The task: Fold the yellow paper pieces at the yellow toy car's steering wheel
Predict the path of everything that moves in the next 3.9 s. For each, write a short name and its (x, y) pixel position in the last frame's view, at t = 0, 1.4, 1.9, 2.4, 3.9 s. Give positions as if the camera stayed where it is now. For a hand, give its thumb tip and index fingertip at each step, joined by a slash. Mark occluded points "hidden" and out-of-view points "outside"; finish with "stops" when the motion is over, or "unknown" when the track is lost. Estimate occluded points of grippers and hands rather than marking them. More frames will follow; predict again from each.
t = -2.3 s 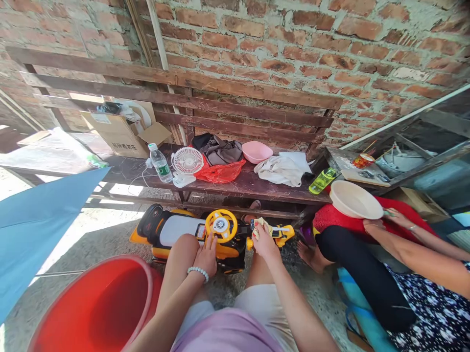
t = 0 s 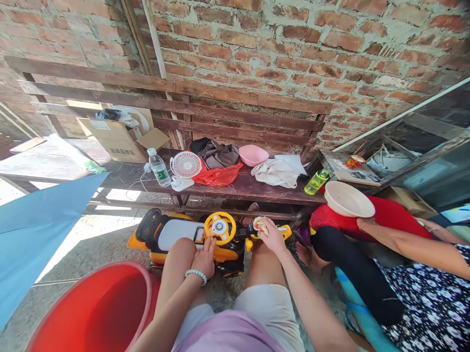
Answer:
yellow patterned cloth: (260, 225) (258, 237) (234, 221) (250, 228) (257, 236)
right hand: (263, 233)/(260, 219) (259, 256)/(254, 247) (235, 234)/(231, 232) (237, 250)/(234, 246) (261, 250)/(253, 239)

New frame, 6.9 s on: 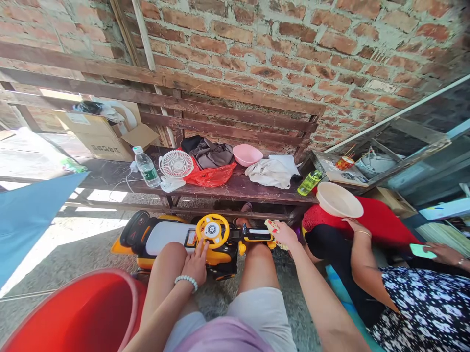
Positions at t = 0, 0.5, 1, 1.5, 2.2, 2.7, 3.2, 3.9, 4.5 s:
yellow patterned cloth: (275, 232) (256, 237) (245, 230) (250, 226) (252, 228) (248, 233) (258, 232) (257, 241) (277, 237)
right hand: (276, 234)/(273, 226) (251, 234)/(249, 232) (241, 228)/(243, 222) (247, 220)/(250, 221) (250, 230)/(251, 221) (249, 244)/(247, 235) (249, 241)/(248, 227) (254, 242)/(252, 233) (269, 235)/(270, 235)

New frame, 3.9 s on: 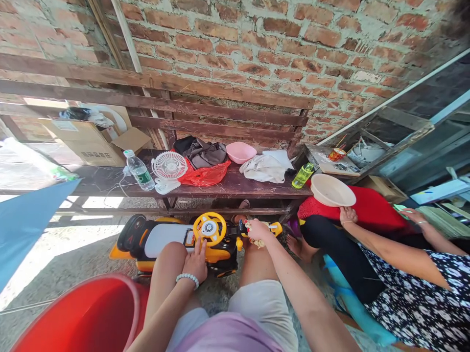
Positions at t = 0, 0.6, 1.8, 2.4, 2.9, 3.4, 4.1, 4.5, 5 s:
yellow patterned cloth: (254, 236) (273, 230) (268, 230) (269, 233) (261, 232) (263, 234) (264, 235) (246, 255) (247, 231)
right hand: (252, 236)/(249, 228) (266, 228)/(267, 229) (265, 225)/(267, 223) (263, 239)/(265, 230) (259, 245)/(254, 231) (257, 244)/(256, 231) (257, 242)/(259, 235) (243, 249)/(237, 238) (247, 232)/(245, 223)

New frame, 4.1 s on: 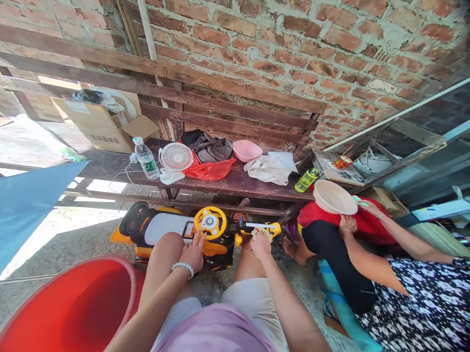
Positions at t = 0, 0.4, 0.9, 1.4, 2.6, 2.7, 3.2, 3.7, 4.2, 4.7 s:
yellow patterned cloth: (262, 235) (243, 252) (246, 229) (270, 235) (197, 220) (199, 218) (220, 215) (206, 222) (207, 240) (203, 217)
right hand: (254, 240)/(257, 235) (241, 246)/(236, 235) (246, 230)/(244, 221) (271, 227)/(271, 223) (198, 230)/(193, 224) (202, 225)/(195, 219) (221, 223)/(221, 217) (207, 226)/(206, 218) (212, 251)/(207, 245) (208, 220)/(200, 219)

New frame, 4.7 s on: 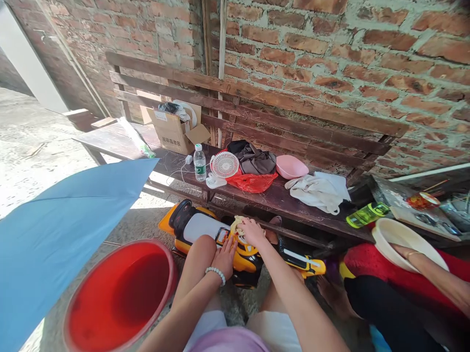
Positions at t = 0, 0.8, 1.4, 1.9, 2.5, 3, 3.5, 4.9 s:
yellow patterned cloth: (241, 228) (246, 243) (249, 228) (242, 235) (247, 241) (247, 229) (252, 248) (238, 225)
left hand: (232, 262)/(238, 239) (232, 263)/(238, 241) (231, 275)/(238, 242) (234, 275)/(238, 243) (232, 275)/(237, 244) (230, 271)/(238, 244) (234, 265)/(239, 239) (230, 269)/(237, 244)
right hand: (245, 232)/(237, 229) (245, 255)/(241, 244) (252, 235)/(248, 231) (246, 249)/(240, 240) (256, 250)/(248, 246) (251, 237)/(246, 229) (252, 259)/(248, 252) (246, 232)/(236, 229)

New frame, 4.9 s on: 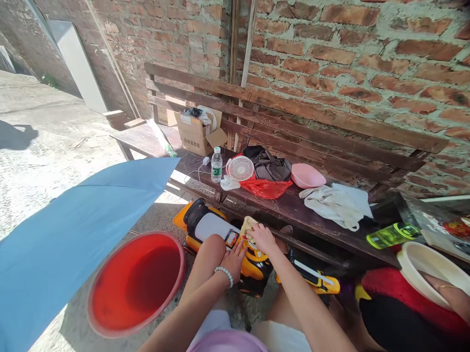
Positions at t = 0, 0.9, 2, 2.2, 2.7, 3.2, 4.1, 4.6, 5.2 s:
yellow patterned cloth: (248, 228) (258, 233) (260, 233) (259, 235) (258, 227) (267, 246) (253, 236) (255, 239) (258, 249)
left hand: (237, 270)/(246, 247) (237, 271)/(246, 247) (240, 276)/(246, 248) (239, 275)/(246, 247) (238, 274)/(246, 247) (247, 271)/(249, 242) (249, 267)/(247, 256) (237, 272)/(247, 248) (238, 274)/(247, 246)
right hand: (256, 236)/(246, 232) (263, 240)/(259, 232) (262, 243)/(260, 234) (260, 245)/(260, 235) (263, 242)/(258, 225) (262, 257)/(264, 251) (247, 249)/(248, 237) (256, 258)/(249, 248) (254, 267)/(252, 255)

